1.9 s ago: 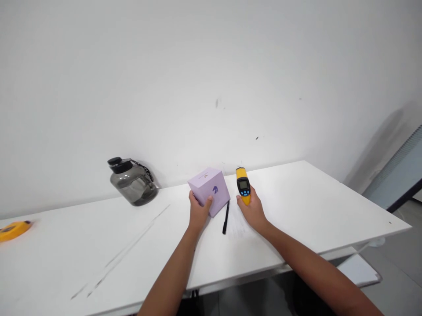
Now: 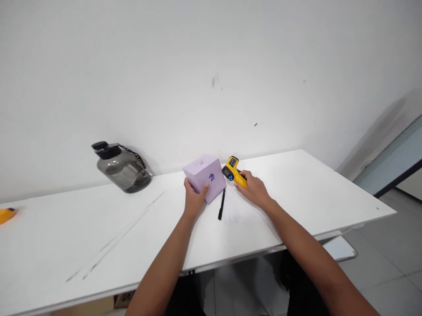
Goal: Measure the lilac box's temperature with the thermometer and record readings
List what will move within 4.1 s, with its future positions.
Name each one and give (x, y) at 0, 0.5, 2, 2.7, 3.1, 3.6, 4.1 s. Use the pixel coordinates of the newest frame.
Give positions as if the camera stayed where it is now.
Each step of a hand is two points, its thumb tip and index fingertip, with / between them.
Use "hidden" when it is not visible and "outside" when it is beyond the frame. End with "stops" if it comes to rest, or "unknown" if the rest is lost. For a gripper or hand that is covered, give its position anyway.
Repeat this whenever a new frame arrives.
yellow infrared thermometer: (233, 172) (241, 174) (243, 178) stops
black pen: (222, 204) (222, 204) (261, 205) (254, 203) stops
right hand: (236, 184)/(238, 174) (242, 182)/(244, 175) (238, 198)/(241, 205) (236, 206)/(248, 215) stops

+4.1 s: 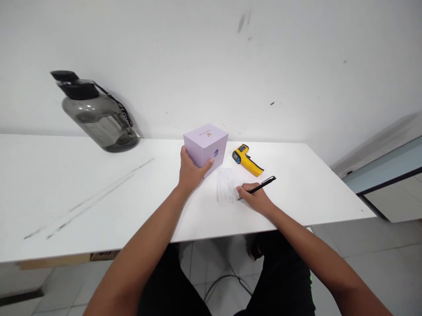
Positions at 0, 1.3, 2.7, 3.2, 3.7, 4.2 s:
lilac box: (206, 148) (206, 148) (206, 152) (207, 153) (206, 154) (195, 149)
yellow infrared thermometer: (246, 160) (246, 160) (230, 167) (229, 169) (229, 168) (246, 155)
black pen: (257, 188) (225, 184) (212, 174) stops
left hand: (213, 161)/(188, 143) (213, 165)/(186, 145) (204, 158)/(188, 149) (206, 158)/(189, 149) (205, 158)/(189, 149) (193, 151)/(175, 146)
right hand: (234, 187)/(244, 199) (229, 175)/(223, 169) (228, 179)/(229, 179) (225, 181)/(227, 178) (225, 183)/(229, 179) (238, 165)/(241, 161)

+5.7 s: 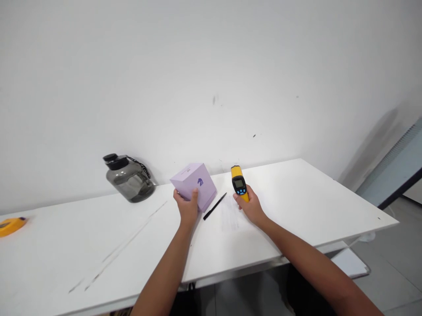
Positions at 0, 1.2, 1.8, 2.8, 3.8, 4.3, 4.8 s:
black pen: (215, 206) (215, 206) (215, 206) (220, 213) (254, 217) (246, 213) (248, 211)
left hand: (196, 187)/(179, 186) (196, 188)/(179, 186) (198, 188)/(179, 186) (206, 192)/(183, 184) (201, 191)/(179, 184) (206, 193)/(182, 184) (203, 191)/(182, 184)
right hand: (233, 194)/(236, 189) (232, 193)/(239, 185) (241, 190)/(244, 184) (237, 207)/(222, 203) (240, 207)/(238, 214) (231, 214)/(248, 220) (233, 214)/(247, 220)

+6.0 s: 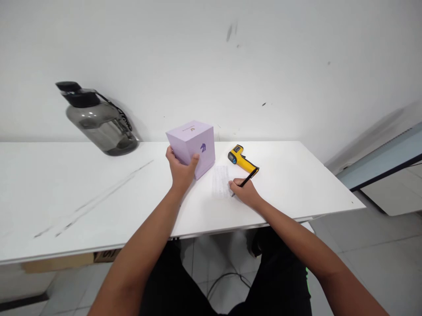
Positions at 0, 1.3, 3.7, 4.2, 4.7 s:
yellow infrared thermometer: (241, 160) (241, 160) (236, 161) (252, 150) (233, 162)
black pen: (245, 182) (250, 182) (220, 186) stops
right hand: (229, 183)/(243, 188) (231, 173)/(230, 180) (236, 171)/(239, 161) (248, 152)/(241, 151) (221, 172)/(222, 167)

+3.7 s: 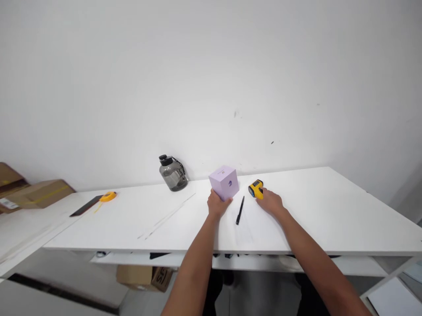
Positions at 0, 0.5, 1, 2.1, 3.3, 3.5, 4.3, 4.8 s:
yellow infrared thermometer: (256, 190) (263, 179) (247, 189) (245, 191) (253, 183) stops
right hand: (258, 199)/(261, 190) (261, 180)/(258, 180) (238, 198)/(241, 195) (239, 200)/(240, 196) (247, 190)/(254, 187) stops

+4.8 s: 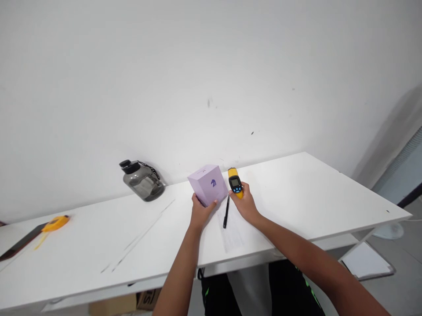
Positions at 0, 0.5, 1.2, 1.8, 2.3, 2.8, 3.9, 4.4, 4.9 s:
yellow infrared thermometer: (235, 183) (235, 182) (235, 183) (234, 183) (234, 184) (215, 207) (260, 181) (268, 184) (268, 184)
black pen: (227, 212) (227, 212) (227, 212) (227, 212) (227, 212) (227, 212) (227, 212) (218, 216) (233, 203)
right hand: (230, 191)/(237, 185) (230, 191)/(237, 185) (230, 191)/(236, 185) (230, 191)/(236, 185) (229, 192)/(236, 185) (229, 210)/(217, 202) (262, 187)/(266, 179) (225, 206)/(223, 207) (231, 200)/(229, 196)

